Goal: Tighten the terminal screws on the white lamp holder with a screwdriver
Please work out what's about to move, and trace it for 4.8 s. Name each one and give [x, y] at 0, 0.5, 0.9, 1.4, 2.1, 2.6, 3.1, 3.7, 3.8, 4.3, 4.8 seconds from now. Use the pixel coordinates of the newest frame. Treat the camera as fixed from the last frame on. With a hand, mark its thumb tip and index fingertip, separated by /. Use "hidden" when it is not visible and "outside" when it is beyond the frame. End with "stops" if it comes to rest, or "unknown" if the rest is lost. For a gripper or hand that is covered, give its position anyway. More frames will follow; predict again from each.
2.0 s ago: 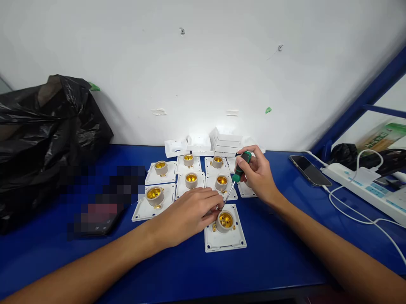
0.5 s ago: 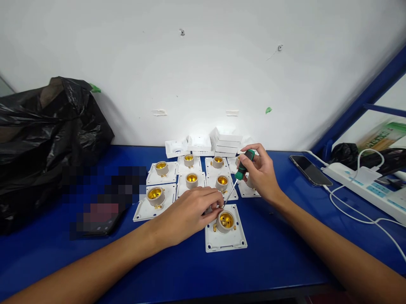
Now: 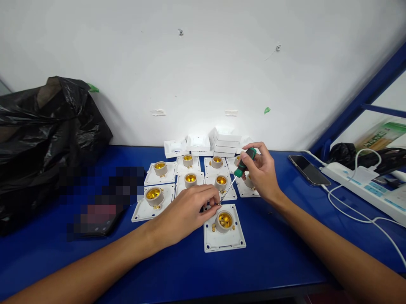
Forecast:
green and black screwdriver: [240, 171] [241, 172] [239, 178] [242, 177] [240, 180] [245, 176] [245, 175] [252, 171] [256, 173] [255, 182] [254, 183]
left hand: [218, 206]/[218, 210] [216, 202]/[212, 207] [216, 197]/[211, 205] [214, 197]/[213, 202] [216, 199]/[209, 204] [217, 201]/[213, 197] [212, 197]/[212, 199] [223, 204]/[222, 194] [228, 212]/[221, 198] [229, 238]/[222, 217] [231, 236]/[220, 221]
right hand: [240, 153]/[244, 150] [245, 157]/[250, 152] [240, 174]/[245, 159] [246, 171]/[251, 157] [241, 176]/[249, 161] [245, 171]/[255, 158] [246, 169]/[256, 157] [257, 159]/[264, 152] [264, 156]/[268, 151] [259, 162]/[261, 158] [259, 163]/[260, 159]

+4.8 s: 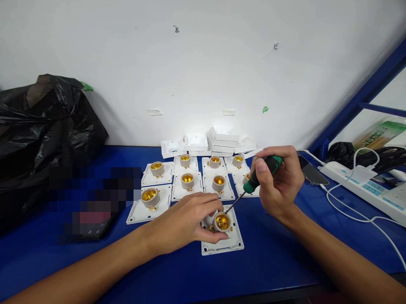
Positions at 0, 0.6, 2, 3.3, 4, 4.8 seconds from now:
green and black screwdriver: [252, 183] [243, 188] [256, 181] [253, 181] [246, 189] [247, 187]
right hand: [256, 163]/[257, 159] [238, 172]/[240, 168] [258, 158]/[258, 161] [257, 158]/[259, 160] [244, 168]/[246, 169] [244, 167]/[247, 168]

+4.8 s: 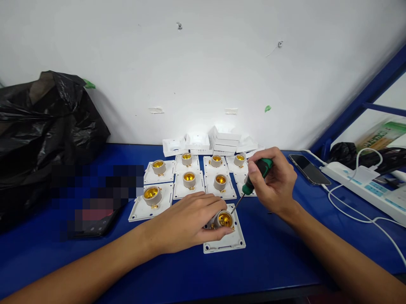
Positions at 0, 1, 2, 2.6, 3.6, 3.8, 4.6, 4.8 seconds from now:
green and black screwdriver: [249, 186] [242, 189] [242, 189] [242, 189] [239, 187] stops
right hand: [247, 166]/[250, 167] [235, 172]/[238, 172] [235, 172]/[238, 172] [234, 172]/[238, 172] [231, 171]/[233, 168] stops

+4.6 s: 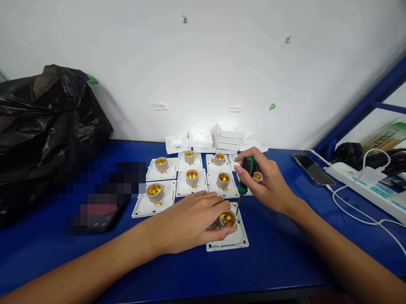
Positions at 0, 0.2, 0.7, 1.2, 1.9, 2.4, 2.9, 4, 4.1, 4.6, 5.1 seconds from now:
green and black screwdriver: [243, 186] [243, 185] [241, 185] [241, 184] [238, 186] [238, 189] [239, 189] [244, 182] [245, 182] [257, 175] [250, 181]
left hand: [234, 231]/[224, 225] [235, 231]/[225, 225] [234, 232]/[224, 225] [233, 235]/[224, 223] [231, 237]/[222, 224] [233, 241]/[224, 224] [234, 236]/[226, 223] stops
right hand: [235, 169]/[236, 166] [235, 169]/[236, 165] [232, 170]/[233, 164] [231, 170]/[233, 163] [227, 175]/[226, 166] [226, 177]/[225, 167] [229, 176]/[224, 166] [236, 168]/[236, 157] [237, 168]/[237, 157] [252, 156]/[257, 144] [245, 165]/[253, 152]

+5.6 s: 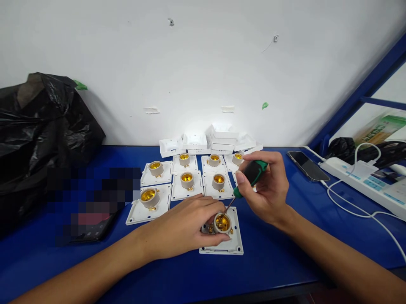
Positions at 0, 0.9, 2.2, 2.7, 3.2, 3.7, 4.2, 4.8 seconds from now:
green and black screwdriver: [241, 189] [255, 175] [258, 180] [252, 186] [238, 193] [231, 195] [235, 193] [233, 192]
left hand: [228, 238]/[220, 225] [229, 222]/[223, 217] [225, 209]/[219, 216] [230, 248]/[223, 220] [230, 244]/[223, 219] [228, 243]/[228, 218] [227, 243]/[230, 215] [230, 244]/[220, 223]
right hand: [235, 176]/[244, 161] [258, 155]/[270, 145] [258, 163]/[276, 153] [248, 169]/[263, 158] [231, 184]/[239, 172] [228, 199]/[221, 165] [230, 196]/[234, 167] [228, 191]/[231, 163]

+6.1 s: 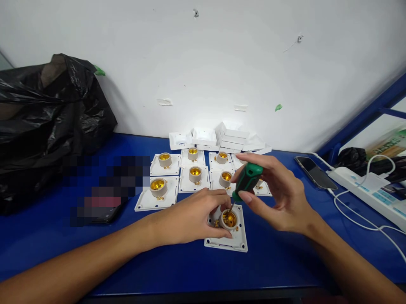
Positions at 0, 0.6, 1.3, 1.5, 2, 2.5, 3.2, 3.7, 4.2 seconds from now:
right hand: [239, 197]/[237, 157] [236, 199]/[245, 160] [235, 198]/[247, 161] [237, 197]/[251, 160] [234, 197]/[256, 163] [236, 196]/[248, 161] [242, 198]/[247, 162] [237, 198]/[265, 168] [235, 200]/[258, 168]

